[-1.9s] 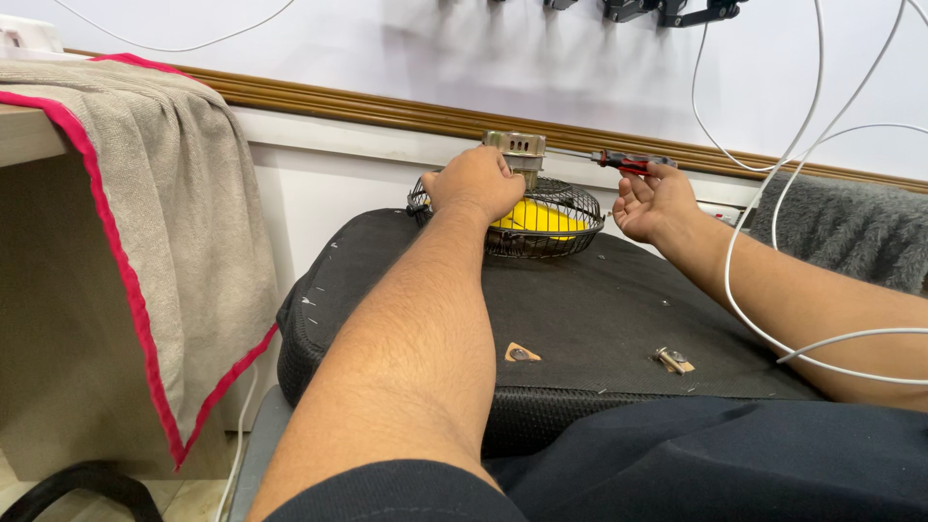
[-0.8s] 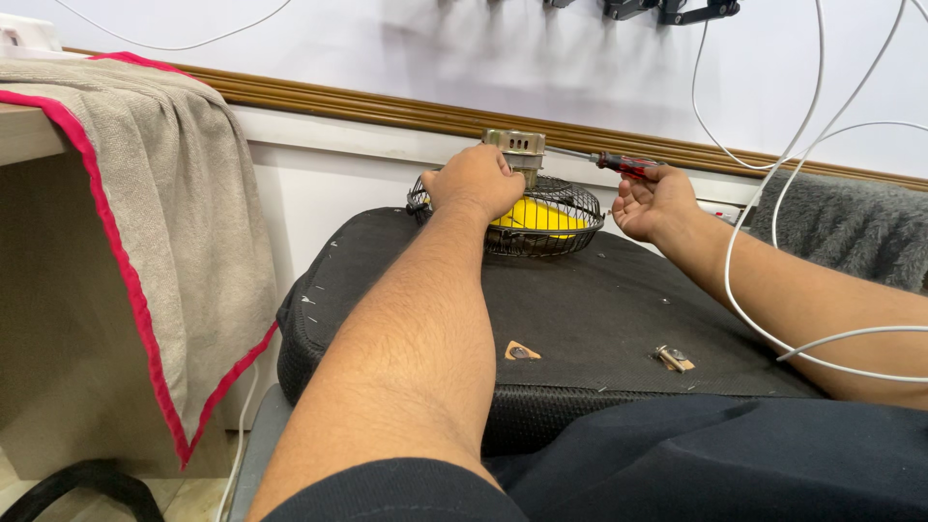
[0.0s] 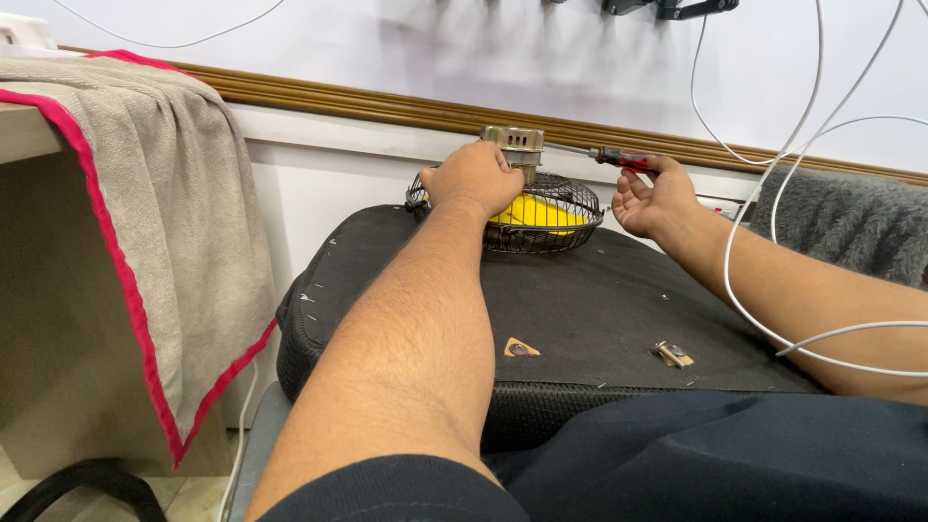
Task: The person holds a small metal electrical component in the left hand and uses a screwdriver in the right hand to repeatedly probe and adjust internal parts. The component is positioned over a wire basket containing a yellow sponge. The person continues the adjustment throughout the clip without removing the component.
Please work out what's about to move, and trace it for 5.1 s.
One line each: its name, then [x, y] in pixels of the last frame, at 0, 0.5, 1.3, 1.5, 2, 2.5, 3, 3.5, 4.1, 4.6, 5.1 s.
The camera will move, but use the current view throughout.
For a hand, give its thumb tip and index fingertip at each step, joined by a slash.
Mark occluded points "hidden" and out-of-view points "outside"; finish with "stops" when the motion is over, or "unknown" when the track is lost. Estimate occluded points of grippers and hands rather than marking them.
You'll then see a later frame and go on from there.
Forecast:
right hand: [649, 161]/[636, 164] [655, 164]/[640, 170] [654, 162]/[643, 169] [653, 164]/[643, 168] [656, 160]/[641, 167] [653, 160]/[637, 162] [652, 159]/[632, 160] [652, 159]/[633, 163] [652, 159]/[632, 162] [657, 151]/[639, 159] [668, 137]/[656, 148]

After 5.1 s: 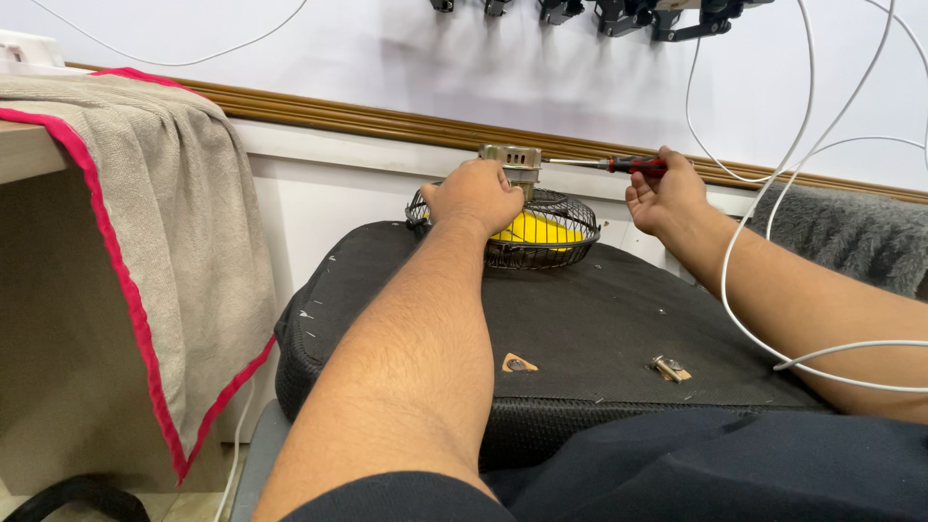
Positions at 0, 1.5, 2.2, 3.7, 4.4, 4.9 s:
red and black screwdriver: [619, 165] [632, 152] [640, 163] stops
left hand: [514, 200]/[506, 202] [539, 191]/[496, 186] [552, 198]/[512, 202] [531, 194]/[503, 175] [512, 169]/[477, 182] [504, 144]/[468, 178]
right hand: [666, 153]/[654, 164] [677, 129]/[679, 142] [690, 142]/[687, 154] [669, 144]/[687, 151] stops

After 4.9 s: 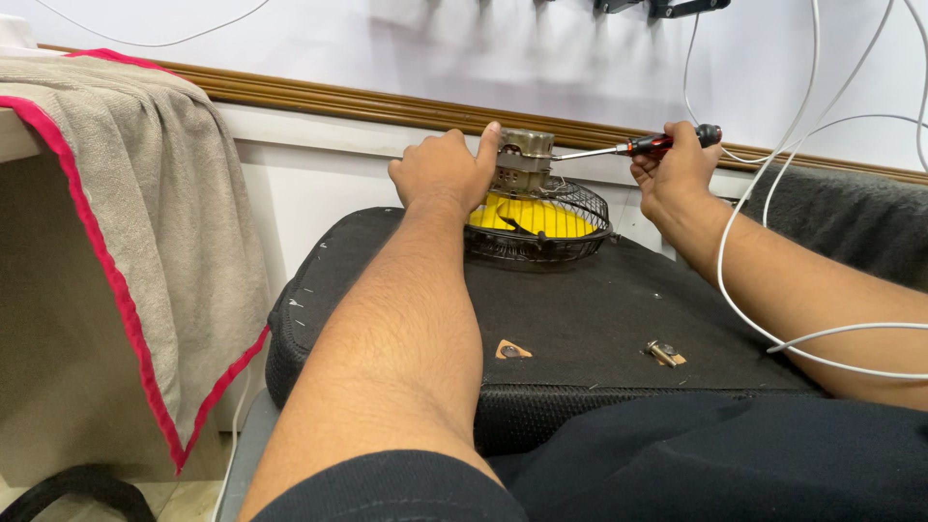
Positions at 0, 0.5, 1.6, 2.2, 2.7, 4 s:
red and black screwdriver: [639, 145] [645, 149] [646, 146] [633, 148] [627, 139] [619, 147]
left hand: [495, 127]/[460, 164] [509, 144]/[492, 165] [504, 164]/[479, 175] [502, 162]/[495, 166] stops
right hand: [669, 128]/[686, 135] [677, 134]/[692, 139] [682, 125]/[694, 129] [658, 124]/[678, 121] [650, 118]/[678, 110] [635, 138]/[636, 134]

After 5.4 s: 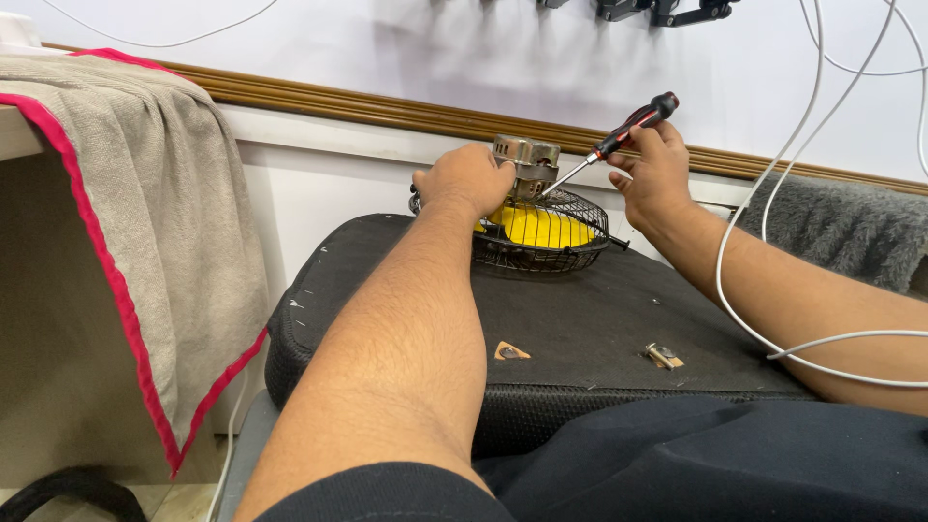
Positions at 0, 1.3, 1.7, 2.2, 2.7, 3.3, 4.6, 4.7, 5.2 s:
red and black screwdriver: [612, 142] [602, 144] [602, 144] [599, 144] [598, 144] [599, 151] [590, 150] [589, 150] [607, 149]
right hand: [637, 129]/[636, 126] [624, 127]/[626, 126] [628, 126]/[629, 130] [627, 128]/[638, 117] [611, 123]/[627, 119] [603, 126]/[619, 133] [609, 139]/[620, 133] [612, 137]/[619, 134] [631, 133]/[636, 130]

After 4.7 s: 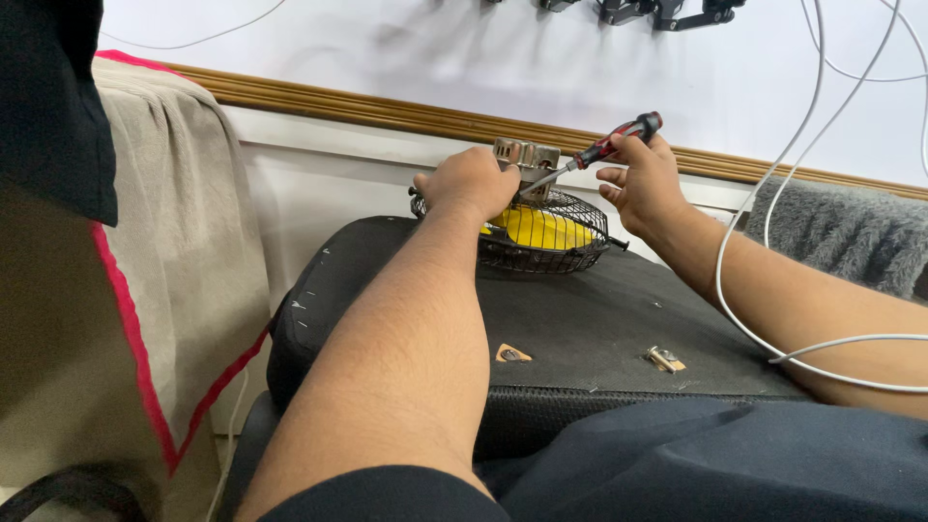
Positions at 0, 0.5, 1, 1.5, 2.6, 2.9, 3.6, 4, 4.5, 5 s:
red and black screwdriver: [593, 152] [611, 151] [602, 145] [610, 140] [601, 137] [596, 140] [599, 154] [596, 151] stops
right hand: [616, 139]/[623, 136] [635, 135]/[640, 133] [629, 132]/[630, 123] [635, 122]/[650, 112] [603, 133]/[643, 105] [611, 136]/[625, 115] [617, 129]/[627, 134] [601, 136]/[622, 133] [607, 138]/[623, 135] [613, 135]/[648, 125]

